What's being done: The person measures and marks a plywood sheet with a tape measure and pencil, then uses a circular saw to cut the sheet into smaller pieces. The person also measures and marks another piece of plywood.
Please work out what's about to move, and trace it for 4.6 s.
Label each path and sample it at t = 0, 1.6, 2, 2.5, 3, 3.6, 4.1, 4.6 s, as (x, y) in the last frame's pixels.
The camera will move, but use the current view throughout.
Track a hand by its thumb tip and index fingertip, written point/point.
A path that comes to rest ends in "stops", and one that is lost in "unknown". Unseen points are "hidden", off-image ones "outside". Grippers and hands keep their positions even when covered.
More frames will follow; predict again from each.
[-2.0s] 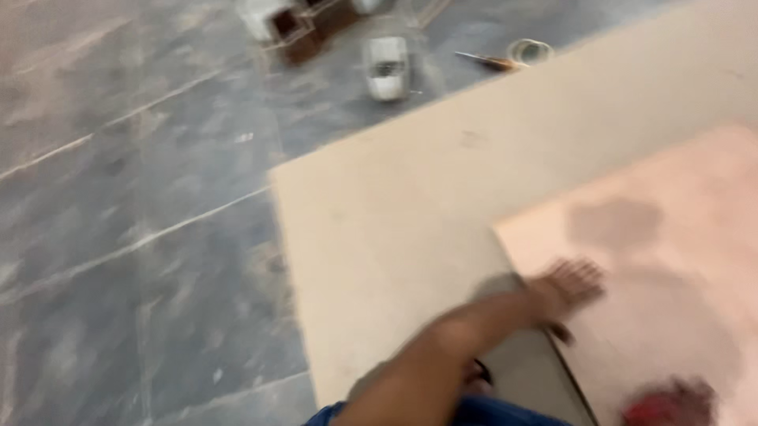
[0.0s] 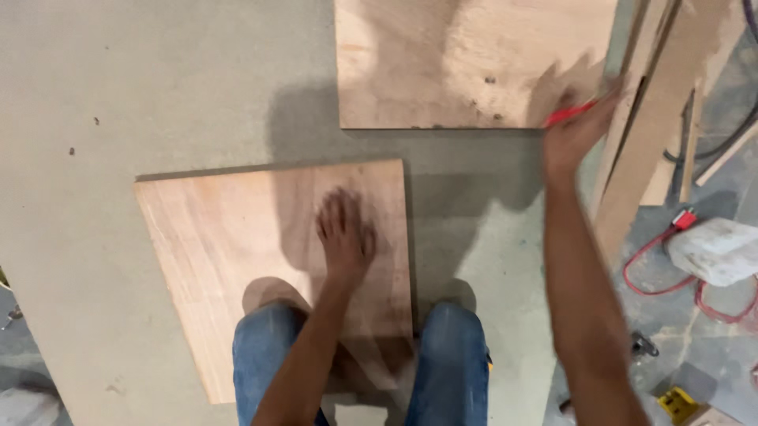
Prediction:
pinkish plywood sheet: (284, 278) (320, 346) (294, 284) (297, 305) (272, 271) (361, 101) (382, 40) (383, 106)
pale plywood sheet: (474, 53) (474, 53) (474, 53) (474, 53) (474, 53) (474, 53) (474, 53) (147, 133)
red pencil: (574, 112) (447, 308) (420, 327) (462, 338) (551, 361) (585, 217) (606, 127) (466, 277)
left hand: (366, 222)/(349, 194) (264, 331)/(259, 313) (211, 392)/(168, 390) (197, 379)/(181, 374) (183, 367)/(215, 352) (183, 217)/(213, 249) (205, 165)/(221, 195) (171, 221)/(119, 211)
right hand: (575, 101)/(620, 83) (442, 294)/(440, 289) (405, 328)/(423, 316) (443, 366)/(451, 372) (511, 334)/(539, 352) (564, 158)/(562, 208) (585, 96)/(584, 136) (463, 243)/(465, 232)

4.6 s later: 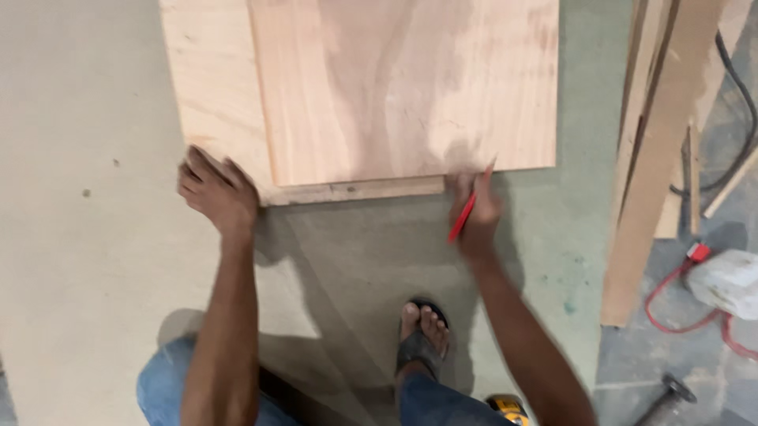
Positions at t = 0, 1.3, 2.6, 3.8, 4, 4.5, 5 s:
pinkish plywood sheet: (405, 59) (395, 173) (389, 174) (387, 193) (388, 189) (387, 186) (375, 186)
pale plywood sheet: (223, 83) (217, 200) stops
red pencil: (470, 204) (524, 308) (532, 256) (529, 253) (530, 255) (528, 256) (563, 284)
left hand: (227, 163)/(188, 150) (253, 298)/(230, 259) (292, 304)/(270, 263) (291, 301)/(272, 259) (291, 300)/(272, 259) (290, 299)/(271, 258) (285, 298)/(263, 259)
right hand: (467, 172)/(468, 166) (518, 280)/(512, 277) (511, 232)/(525, 227) (508, 231)/(524, 223) (509, 233)/(525, 226) (508, 234)/(524, 226) (549, 277)/(554, 249)

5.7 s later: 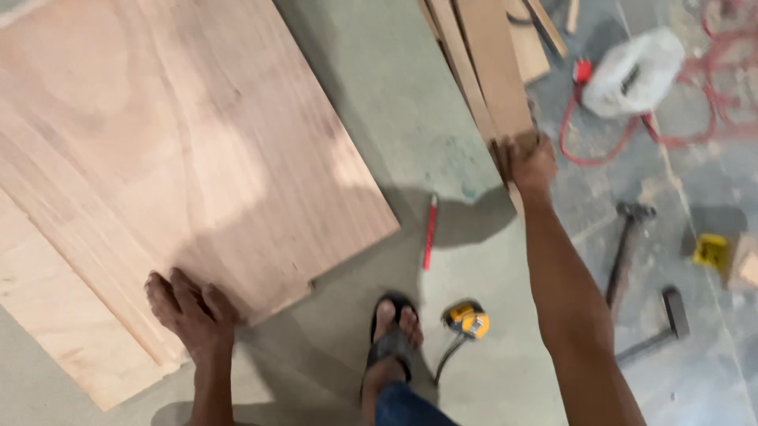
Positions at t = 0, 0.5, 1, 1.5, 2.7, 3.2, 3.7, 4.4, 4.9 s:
long brown wooden strip: (491, 59) (511, 51) (559, 157) (211, 219) (235, 223) (237, 224) (241, 226) (253, 237) (254, 236)
left hand: (208, 287)/(173, 272) (204, 262)/(168, 242) (231, 233)/(197, 213) (218, 242)/(195, 213) (243, 254)/(220, 223) (243, 254)/(221, 225) (241, 256)/(220, 228) stops
right hand: (509, 143)/(535, 131) (544, 103)/(543, 124) (596, 292)/(596, 289) (365, 346)/(366, 350) (312, 289)/(315, 265) (309, 288)/(312, 262) (308, 291)/(312, 265) stops

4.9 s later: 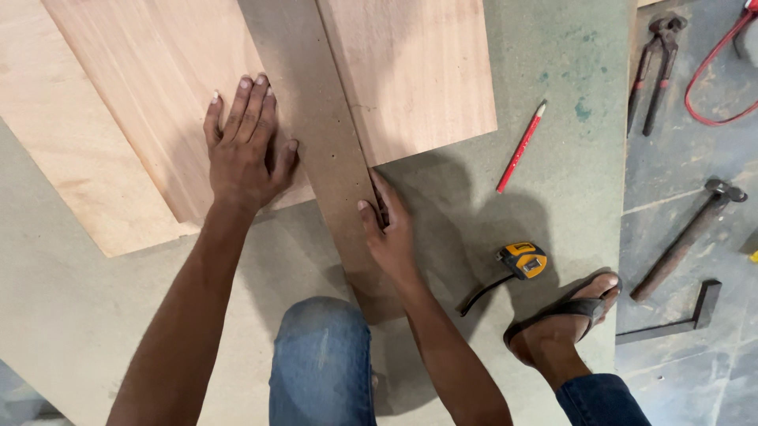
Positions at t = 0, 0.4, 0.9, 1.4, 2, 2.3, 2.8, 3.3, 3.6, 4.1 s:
long brown wooden strip: (314, 112) (310, 95) (312, 94) (314, 103) (281, 22) outside outside outside outside outside
left hand: (290, 142)/(270, 94) (295, 155)/(269, 102) (304, 165)/(280, 114) (303, 168)/(278, 119) (266, 141)/(251, 101) outside outside outside outside outside
right hand: (363, 203)/(372, 171) (358, 208)/(370, 185) (366, 215)/(374, 189) (367, 217)/(373, 193) (388, 164)/(387, 146) (288, 0)/outside outside outside outside outside

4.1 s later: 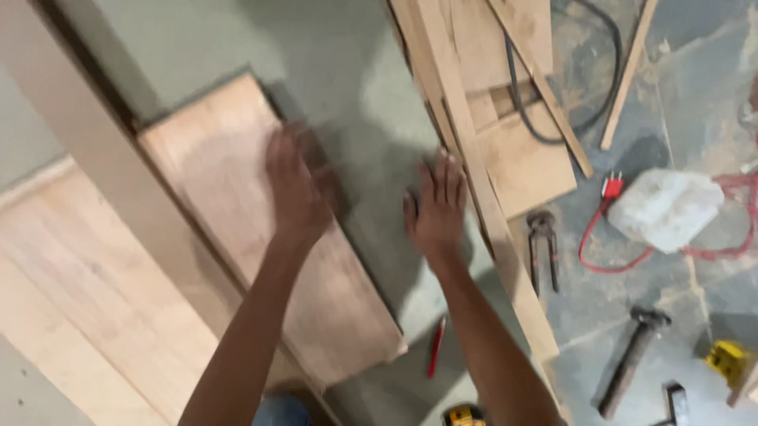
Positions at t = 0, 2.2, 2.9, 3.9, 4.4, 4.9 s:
green circular saw with wooden base: hidden (559, 297) (501, 220) (442, 302) outside outside
right hand: (410, 191)/(427, 159) (631, 381)/(639, 363) (577, 283)/(547, 266) (494, 294)/(484, 295) outside outside

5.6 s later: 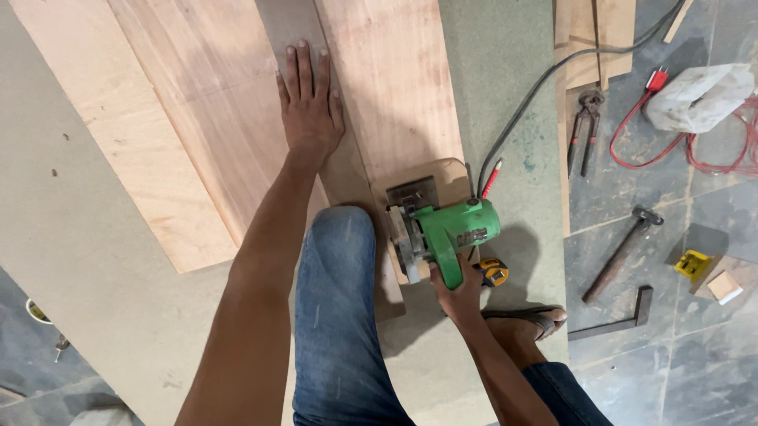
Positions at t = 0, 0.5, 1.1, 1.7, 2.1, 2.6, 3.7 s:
green circular saw with wooden base: (436, 227) (434, 215) (430, 193) (419, 132) (410, 87) (404, 65) outside
left hand: (333, 92)/(321, 51) (335, 92)/(322, 46) (336, 93)/(321, 48) (336, 92)/(321, 45) (336, 89)/(323, 43) (335, 84)/(321, 37) outside
right hand: (432, 265)/(438, 265) (427, 252)/(432, 251) (422, 224)/(427, 227) (411, 161)/(419, 162) (400, 113)/(406, 114) (396, 89)/(397, 86) outside

